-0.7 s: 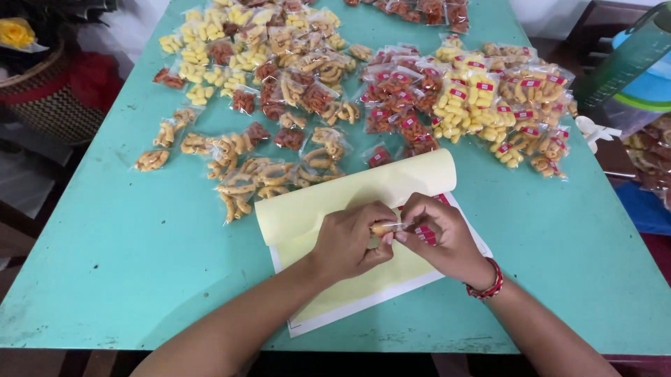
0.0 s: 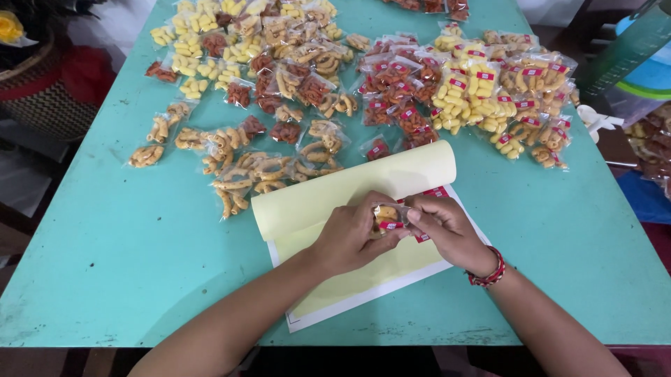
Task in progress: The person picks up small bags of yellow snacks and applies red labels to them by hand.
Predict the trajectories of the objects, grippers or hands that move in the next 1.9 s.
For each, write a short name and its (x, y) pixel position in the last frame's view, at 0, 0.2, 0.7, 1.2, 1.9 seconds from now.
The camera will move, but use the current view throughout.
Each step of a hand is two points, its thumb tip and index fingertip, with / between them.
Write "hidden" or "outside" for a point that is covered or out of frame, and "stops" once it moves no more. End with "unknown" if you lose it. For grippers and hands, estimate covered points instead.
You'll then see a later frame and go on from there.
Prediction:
left hand: (401, 234)/(391, 210) (404, 233)/(393, 210) (397, 224)/(394, 211) stops
right hand: (412, 211)/(421, 234) (412, 210)/(419, 234) (420, 203)/(424, 226) (416, 211)/(417, 226) (406, 219)/(400, 232)

